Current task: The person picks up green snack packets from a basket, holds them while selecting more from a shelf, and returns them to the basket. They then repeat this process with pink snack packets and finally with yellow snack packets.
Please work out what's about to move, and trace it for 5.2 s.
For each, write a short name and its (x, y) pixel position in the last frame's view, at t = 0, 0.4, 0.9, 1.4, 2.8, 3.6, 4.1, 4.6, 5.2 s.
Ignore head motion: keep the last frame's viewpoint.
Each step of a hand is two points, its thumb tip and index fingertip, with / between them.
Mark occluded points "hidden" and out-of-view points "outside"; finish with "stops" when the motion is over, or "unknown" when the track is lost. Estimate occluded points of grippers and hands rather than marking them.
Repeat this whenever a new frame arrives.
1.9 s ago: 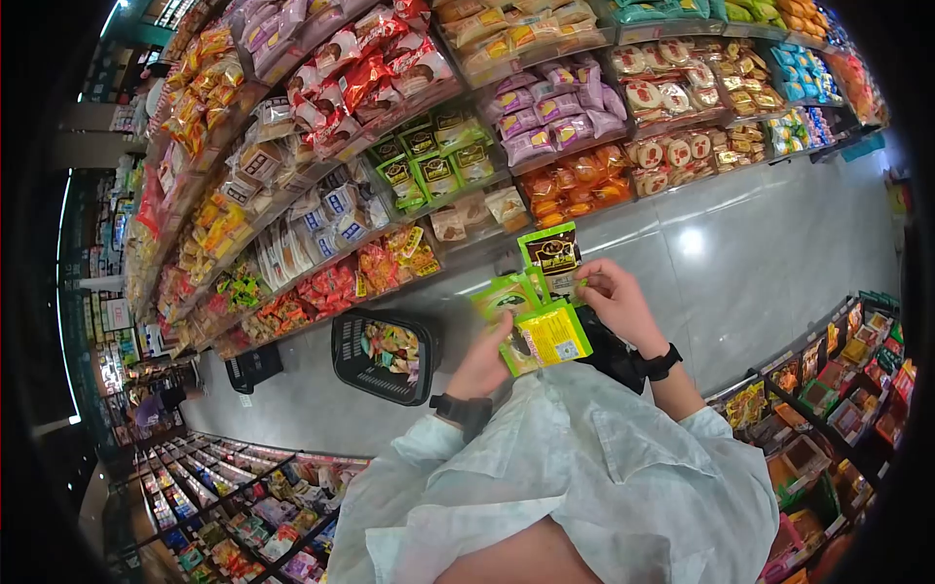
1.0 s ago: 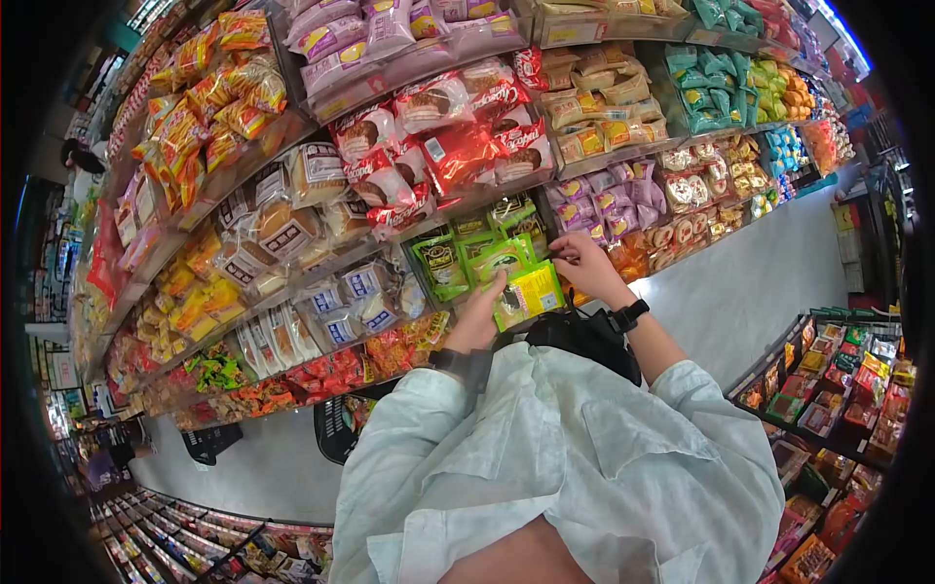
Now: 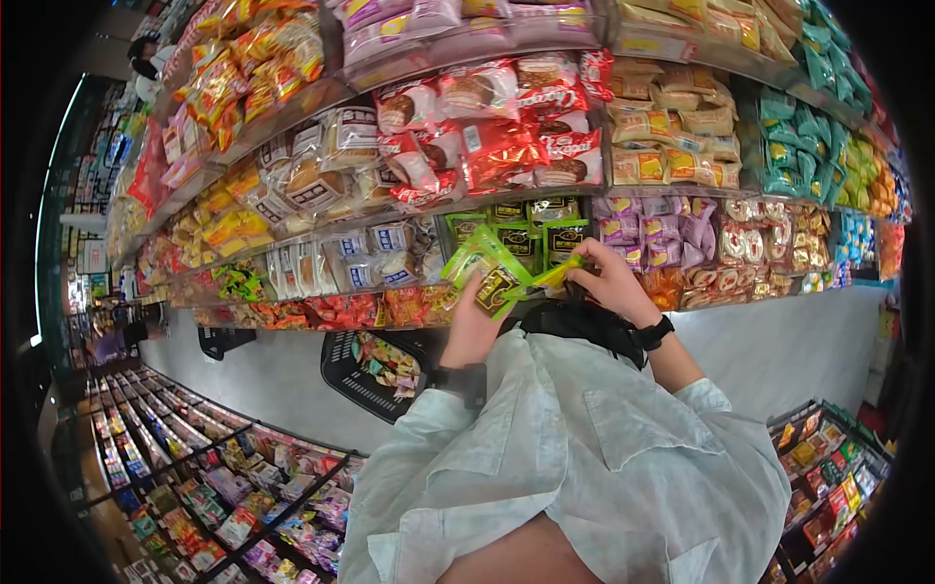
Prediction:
green and black snack packet: (555, 273) (534, 269) (517, 250) (512, 228) stops
green and black snack packet: (497, 288) (489, 292) (483, 278) (487, 311) (560, 337) (518, 280) (509, 275) (502, 279) (488, 232)
green and black snack packet: (467, 260) (452, 268) (435, 251) (444, 289) (503, 307) hidden hidden hidden hidden
left hand: (477, 274)/(497, 263) (470, 288)/(479, 273) (445, 267)/(460, 259) (450, 308)/(464, 299) (509, 332)/(508, 316) (484, 305)/(471, 271) (491, 296)/(485, 283) (474, 299)/(473, 281) (469, 246)/(473, 241)
right hand: (573, 277)/(575, 263) (558, 273)/(548, 267) (525, 282)/(515, 266) (494, 315)/(492, 295) (563, 356)/(563, 343) (491, 280)/(499, 262) (504, 287)/(502, 272) (507, 267)/(506, 244) (541, 295)/(542, 286)

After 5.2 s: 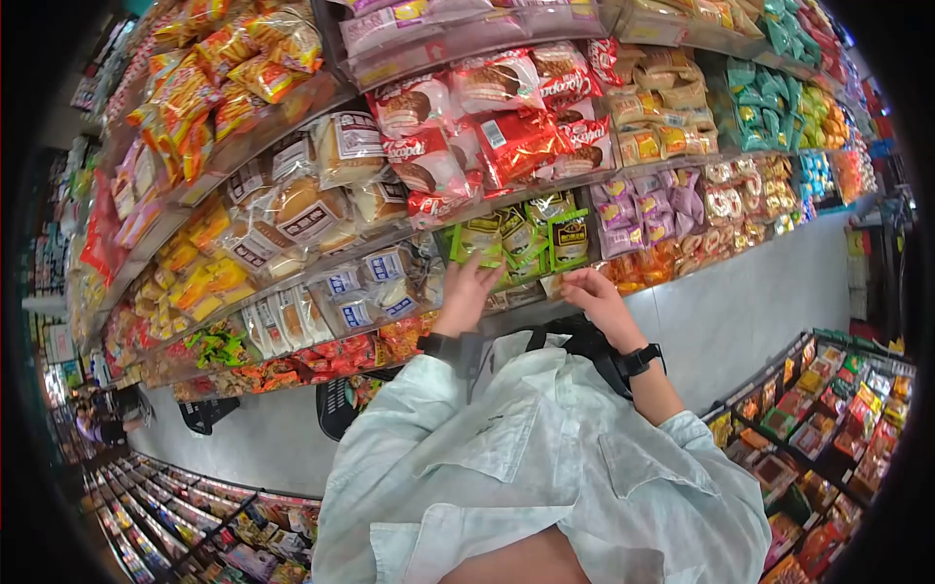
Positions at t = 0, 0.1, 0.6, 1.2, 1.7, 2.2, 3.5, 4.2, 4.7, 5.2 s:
green and black snack packet: (479, 242) (477, 243) (469, 229) (450, 228) hidden hidden hidden hidden hidden hidden
left hand: (478, 257)/(480, 251) (473, 257)/(479, 250) (488, 250)/(469, 237) (470, 439)/(473, 440) (497, 502)/(500, 499) (483, 530)/(485, 530) (388, 476)/(384, 480) stops
right hand: (568, 291)/(565, 281) (575, 304)/(572, 294) (596, 330)/(593, 318) (685, 342)/(680, 340) (642, 418)/(644, 415) (530, 425)/(529, 419) (393, 411)/(395, 405) (382, 394)/(376, 388) (394, 398)/(388, 391) (392, 401)/(386, 397)

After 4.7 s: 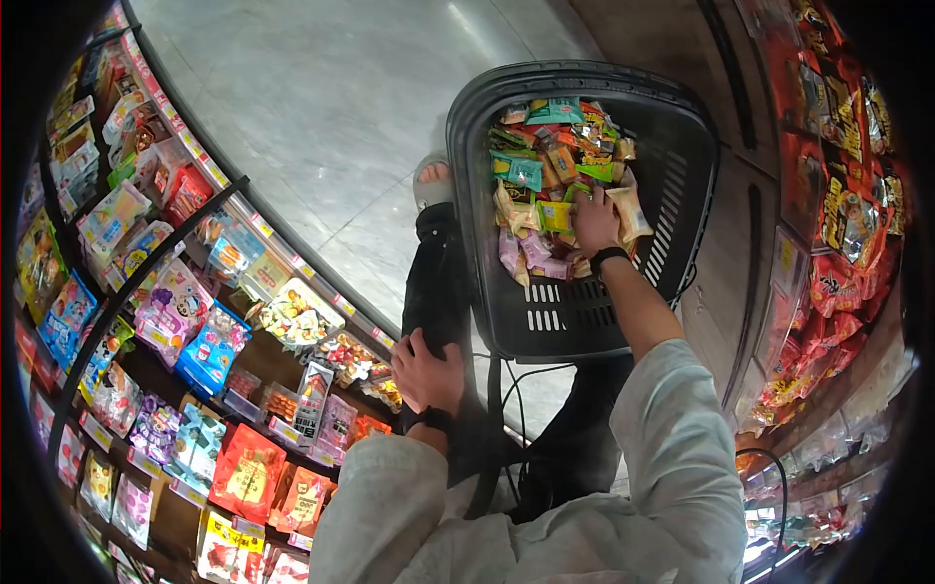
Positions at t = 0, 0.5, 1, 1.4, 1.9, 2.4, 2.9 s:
green and yellow snack packets: (557, 215) (557, 222) (533, 234) (572, 230) (564, 218) (575, 223) (530, 195)
right hand: (574, 221)/(579, 200) (578, 228)/(583, 213) (559, 235)/(573, 192) (589, 232)/(625, 206) (576, 221)/(597, 223) (579, 233)/(600, 219) (541, 210)/(547, 181)

